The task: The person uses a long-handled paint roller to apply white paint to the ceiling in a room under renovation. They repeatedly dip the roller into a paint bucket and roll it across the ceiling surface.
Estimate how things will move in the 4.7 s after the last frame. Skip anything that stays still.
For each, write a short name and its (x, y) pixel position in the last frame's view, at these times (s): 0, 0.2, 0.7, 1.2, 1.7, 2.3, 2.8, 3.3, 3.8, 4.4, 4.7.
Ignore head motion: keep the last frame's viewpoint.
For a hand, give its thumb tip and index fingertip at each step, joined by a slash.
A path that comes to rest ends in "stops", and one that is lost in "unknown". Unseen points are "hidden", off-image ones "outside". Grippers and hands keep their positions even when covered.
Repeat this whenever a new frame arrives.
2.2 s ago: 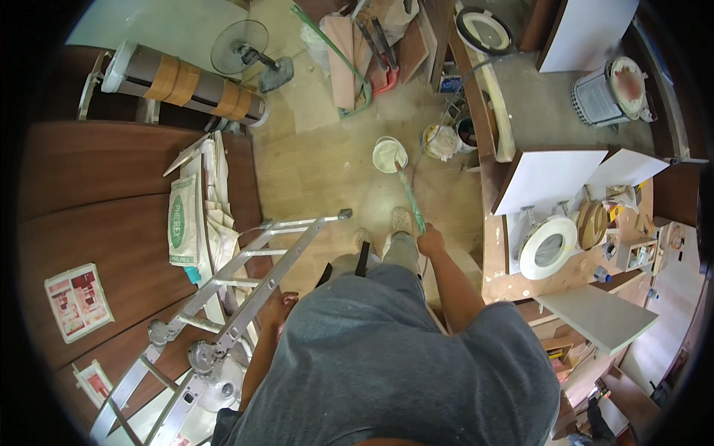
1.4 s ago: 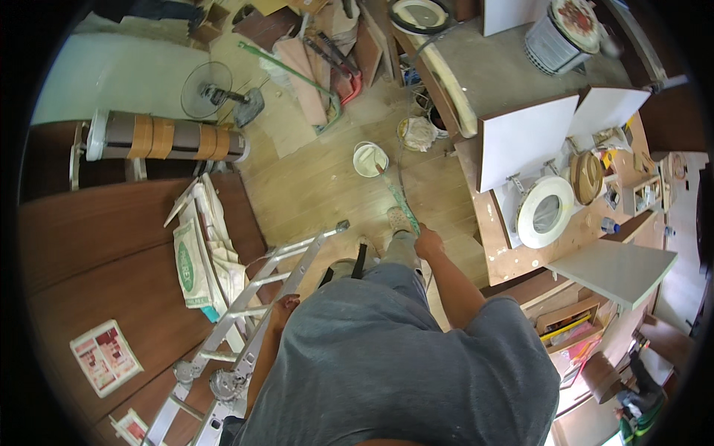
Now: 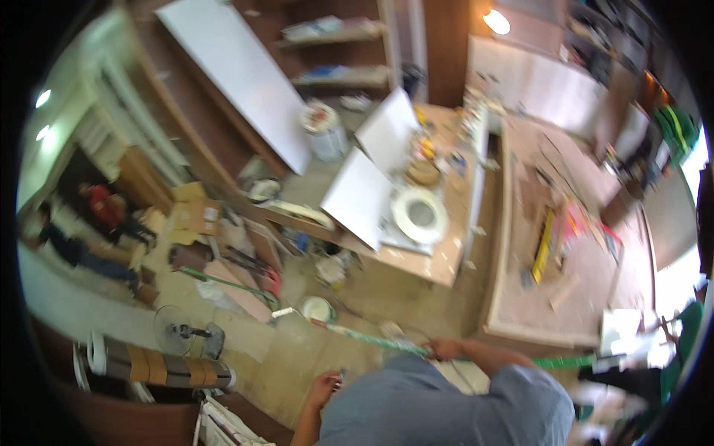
green extension pole: (430, 351) (412, 341) (348, 175) (384, 9) outside outside outside outside outside outside outside
small paint roller with red handle: (301, 316) (247, 295) (162, 29) outside outside outside outside outside outside outside outside
left hand: (335, 378)/(338, 373) (363, 352)/(364, 343) (338, 160)/(336, 148) outside outside outside outside outside outside outside outside
right hand: (426, 362)/(417, 349) (424, 354)/(409, 344) (440, 257)/(414, 236) (511, 154)/(499, 144) (517, 111)/(518, 104) (479, 83)/(479, 68) (462, 67)/(460, 52) (436, 21)/(434, 5) (468, 66)/(465, 49) (465, 61)/(462, 44) (436, 20)/(433, 2)

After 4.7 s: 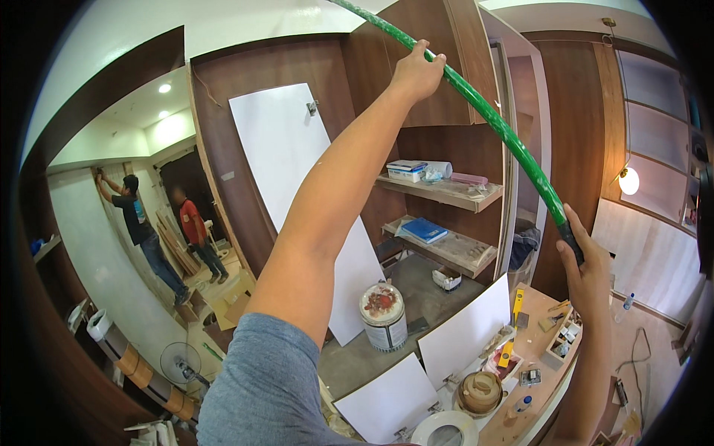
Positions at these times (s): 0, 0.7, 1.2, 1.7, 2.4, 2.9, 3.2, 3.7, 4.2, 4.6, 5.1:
green extension pole: (489, 114) (474, 117) (472, 171) (478, 179) (485, 116) (470, 173) (473, 188) (481, 169) (502, 119) (512, 142) (513, 167)
small paint roller with red handle: (316, 12) outside (305, 28) (309, 27) (303, 27) (300, 28) (317, 36) (336, 28) (346, 25) (354, 23) (358, 44)
left hand: (440, 59)/(422, 43) (433, 63)/(418, 55) (406, 85)/(403, 85) (415, 91)/(413, 92) (435, 55)/(415, 41) (400, 84)/(396, 79) (408, 97)/(406, 96) (423, 90)/(412, 79) (465, 73)/(440, 52) (457, 78)/(442, 65) (463, 107)/(448, 93)
right hand: (565, 248)/(569, 209) (553, 268)/(562, 226) (566, 358)/(580, 326) (566, 373)/(580, 344) (560, 255)/(564, 212) (564, 357)/(575, 323) (563, 376)/(576, 346) (562, 333)/(571, 301) (560, 229)/(565, 193) (589, 281)/(596, 249) (600, 317)/(603, 290)

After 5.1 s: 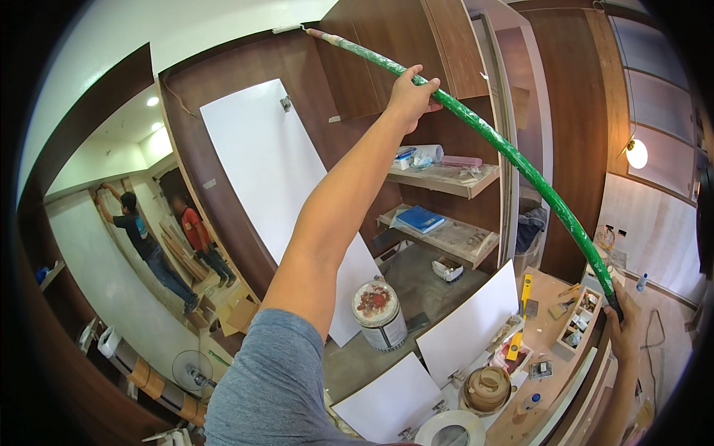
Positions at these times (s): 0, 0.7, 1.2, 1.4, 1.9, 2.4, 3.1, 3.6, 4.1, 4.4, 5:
green extension pole: (502, 145) (495, 123) (495, 102) (493, 126) (494, 151) (484, 134) (470, 134) (449, 179) (223, 322) (129, 421) outside
small paint roller with red handle: (305, 30) (314, 22) (321, 17) (324, 15) (318, 23) (317, 16) (307, 8) (268, 4) (126, 129) (82, 221) (69, 338)
left hand: (437, 81)/(420, 68) (437, 61)/(414, 42) (437, 43)/(404, 24) (434, 62)/(410, 45) (440, 85)/(425, 72) (427, 72)/(404, 55) (414, 63)/(410, 65) (350, 53)/(355, 57) (149, 23)/(167, 27) unknown
right hand: (612, 314)/(615, 282) (582, 268)/(588, 231) (570, 225)/(572, 179) (582, 277)/(588, 239) (590, 326)/(598, 294) (576, 297)/(583, 260) (556, 302)/(566, 262) (541, 408)/(557, 376) outside outside outside

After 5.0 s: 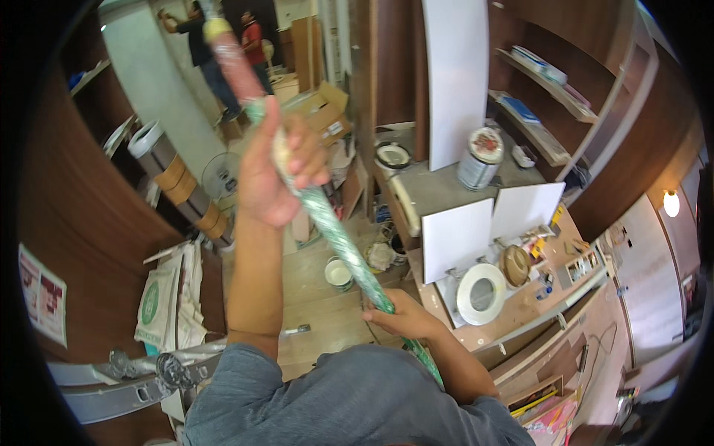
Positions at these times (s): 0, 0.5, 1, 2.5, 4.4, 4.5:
green extension pole: (355, 262) (326, 316) (363, 286) (413, 260) (363, 128) (362, 121)
small paint roller with red handle: (218, 31) (200, 136) (246, 129) (331, 280) (319, 281) (319, 281)
left hand: (261, 105)/(289, 139) (216, 157)/(223, 201) (285, 137)/(284, 173) (323, 283)/(314, 284) (284, 308)/(285, 308) (282, 308)/(283, 308)
right hand: (362, 315)/(377, 318) (329, 339)/(344, 339) (351, 289)/(357, 288) (413, 254)/(414, 260) (367, 99)/(372, 114) (365, 87)/(371, 102)

